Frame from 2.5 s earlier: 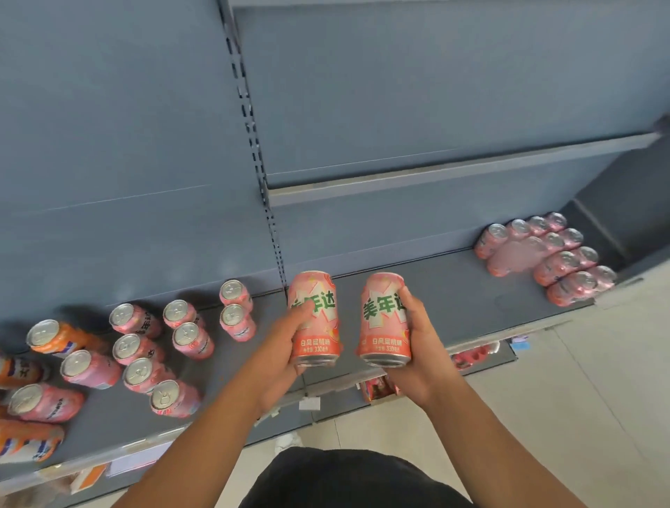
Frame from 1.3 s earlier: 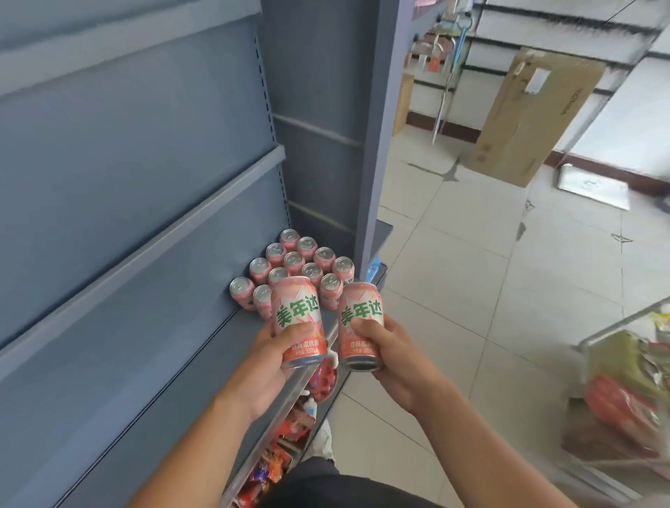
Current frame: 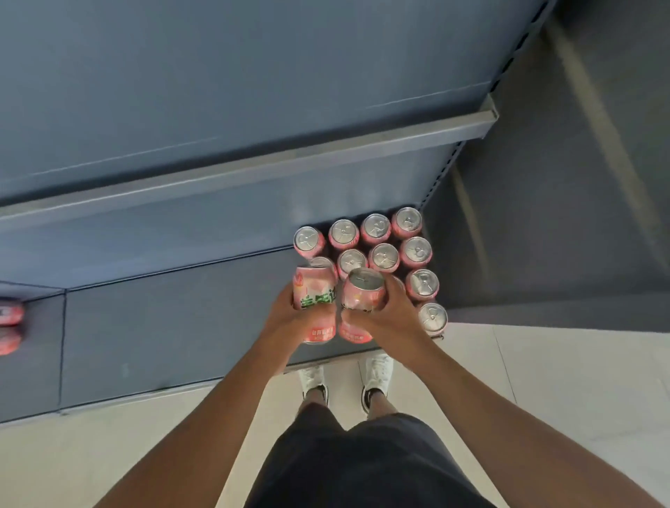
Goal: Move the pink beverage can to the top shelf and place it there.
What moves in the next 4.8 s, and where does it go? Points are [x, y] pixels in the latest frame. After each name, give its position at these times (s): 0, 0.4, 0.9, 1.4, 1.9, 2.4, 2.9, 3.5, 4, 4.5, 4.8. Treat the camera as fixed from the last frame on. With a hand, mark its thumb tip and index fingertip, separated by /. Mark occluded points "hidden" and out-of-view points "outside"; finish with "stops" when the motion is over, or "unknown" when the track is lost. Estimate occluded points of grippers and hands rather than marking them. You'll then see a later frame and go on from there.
pink Mirinda can: [361, 305] [353, 290] [351, 296] [356, 296] [357, 297] [357, 297] [357, 297] [357, 297] hidden hidden hidden
left hand: [337, 314]/[325, 290] [335, 320]/[311, 286] [334, 320]/[317, 291] [336, 319]/[318, 292] [337, 326]/[316, 292] [327, 331]/[310, 297] [228, 388]/[197, 367] outside outside outside outside
right hand: [345, 315]/[361, 282] [343, 309]/[354, 274] [348, 315]/[357, 273] [352, 319]/[368, 280] [356, 320]/[369, 294] [363, 322]/[367, 295] [271, 358]/[276, 327] outside outside outside outside

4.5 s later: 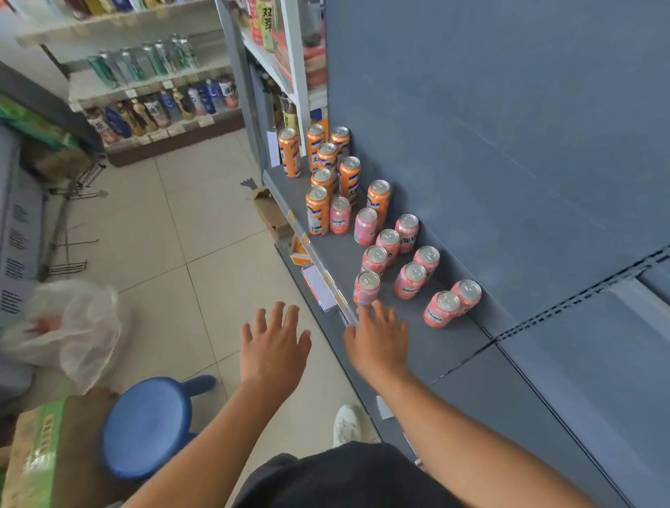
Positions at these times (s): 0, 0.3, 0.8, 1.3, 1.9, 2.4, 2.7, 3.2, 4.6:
pink Mirinda can: [375, 262] [375, 262] [375, 262] [375, 262] [375, 262] [370, 251] [370, 227] [399, 211] outside
pink Mirinda can: [366, 288] [366, 288] [366, 288] [366, 288] [375, 291] [384, 292] [391, 282] [422, 270] outside
left hand: [307, 328]/[295, 306] [334, 295]/[328, 275] [350, 251]/[354, 238] [354, 259]/[361, 245] [375, 271]/[378, 250] [373, 252]/[378, 245] [376, 204]/[386, 219] [412, 176]/[424, 206] outside
right hand: [354, 322]/[360, 312] [383, 304]/[386, 303] [380, 264]/[397, 261] [347, 275]/[374, 290] [357, 280]/[379, 284] [372, 276]/[383, 286] [386, 261]/[398, 282] [442, 252]/[428, 257] outside

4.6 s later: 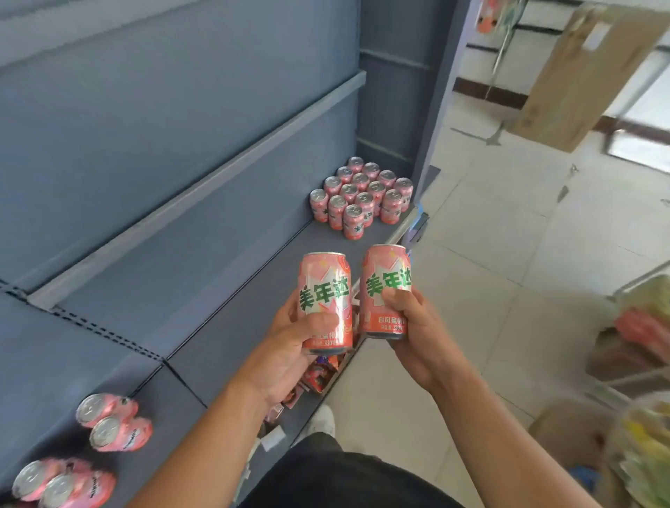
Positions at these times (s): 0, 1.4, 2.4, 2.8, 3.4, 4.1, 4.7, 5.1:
pink Mirinda can: [325, 302] [371, 163] [363, 220] [368, 226] [371, 226] [377, 220] stops
pink Mirinda can: [385, 291] [399, 157] [384, 198] [379, 212] [382, 214] [387, 207] stops
left hand: [347, 336]/[338, 292] [388, 154]/[371, 162] [381, 219]/[357, 217] [381, 227]/[363, 223] [386, 224]/[360, 225] [377, 209]/[358, 209] [361, 229]/[337, 234] [342, 327]/[311, 338]
right hand: [380, 298]/[371, 283] [393, 157]/[388, 156] [388, 208]/[376, 192] [385, 219]/[373, 202] [386, 221]/[382, 203] [394, 204]/[384, 193] [372, 214]/[355, 207] [348, 306]/[325, 296]

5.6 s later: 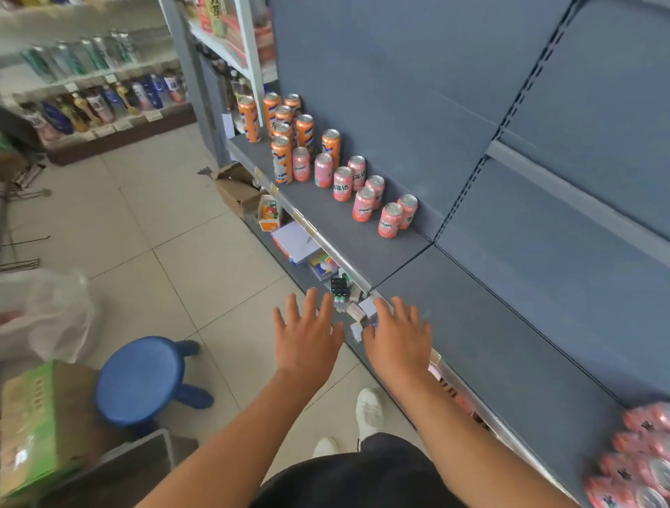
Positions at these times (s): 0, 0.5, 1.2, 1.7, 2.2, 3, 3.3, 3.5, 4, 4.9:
pink Mirinda can: [363, 204] [363, 204] [363, 204] [363, 204] [365, 204] [360, 159] [366, 133] [367, 121] [374, 123] [434, 193]
pink Mirinda can: [390, 220] [390, 220] [390, 220] [390, 220] [392, 219] [388, 180] [396, 160] [401, 145] [404, 153] [463, 251]
left hand: [338, 320]/[327, 291] [330, 246]/[318, 225] [357, 193]/[354, 183] [354, 199]/[360, 187] [369, 209]/[364, 197] [361, 144]/[367, 157] [369, 105]/[382, 127] [371, 91]/[383, 119] [381, 97]/[393, 118] [454, 163]/[460, 197]
right hand: [370, 327]/[376, 307] [357, 250]/[361, 239] [379, 207]/[384, 205] [376, 212]/[392, 221] [378, 210]/[393, 220] [389, 169]/[387, 178] [405, 134]/[403, 159] [415, 120]/[399, 135] [428, 143]/[404, 139] [499, 236]/[466, 230]

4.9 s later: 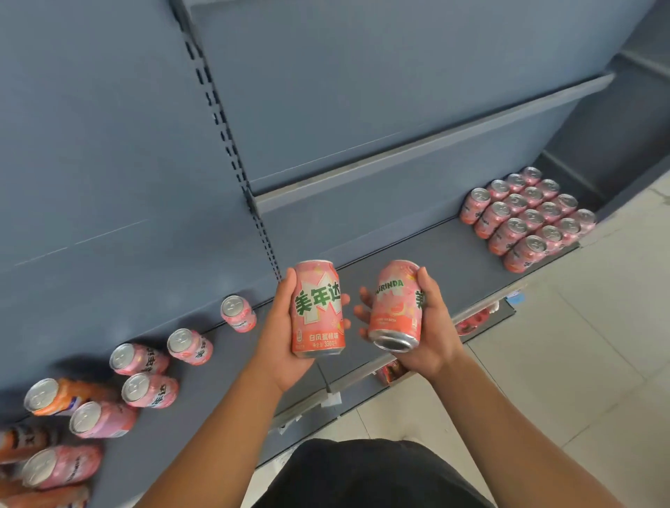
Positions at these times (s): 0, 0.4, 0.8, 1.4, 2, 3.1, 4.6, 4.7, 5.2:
pink Mirinda can: [317, 308] [488, 310] [534, 285] [530, 199] [498, 199] [452, 214] [442, 220] stops
pink Mirinda can: [398, 305] [526, 320] [581, 306] [556, 219] [527, 197] [463, 204] [455, 215] stops
left hand: [298, 272]/[338, 281] [485, 270]/[504, 295] [545, 245]/[540, 272] [562, 185]/[529, 207] [516, 192]/[501, 195] [473, 215]/[451, 209] [484, 219]/[463, 210] [491, 220]/[468, 211] [494, 231]/[468, 223]
right hand: [414, 270]/[371, 289] [560, 296]/[523, 300] [626, 280]/[577, 290] [557, 200]/[548, 208] [525, 177]/[510, 191] [472, 209]/[466, 189] [503, 210]/[495, 197] [507, 211]/[497, 197] [502, 219]/[485, 208]

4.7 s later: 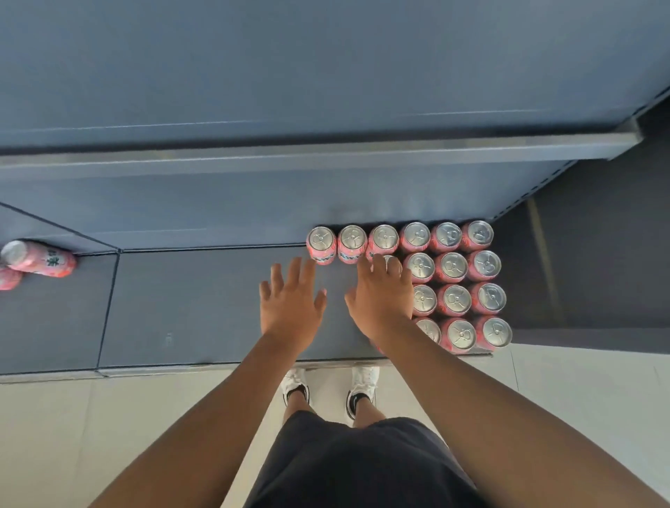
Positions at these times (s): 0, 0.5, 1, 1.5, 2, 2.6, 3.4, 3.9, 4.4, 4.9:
left hand: [322, 289]/[308, 261] [267, 319]/[246, 290] [78, 443]/[47, 417] outside outside outside outside outside outside outside
right hand: [352, 286]/[364, 258] [294, 306]/[301, 276] [117, 404]/[123, 364] outside outside outside outside outside outside outside

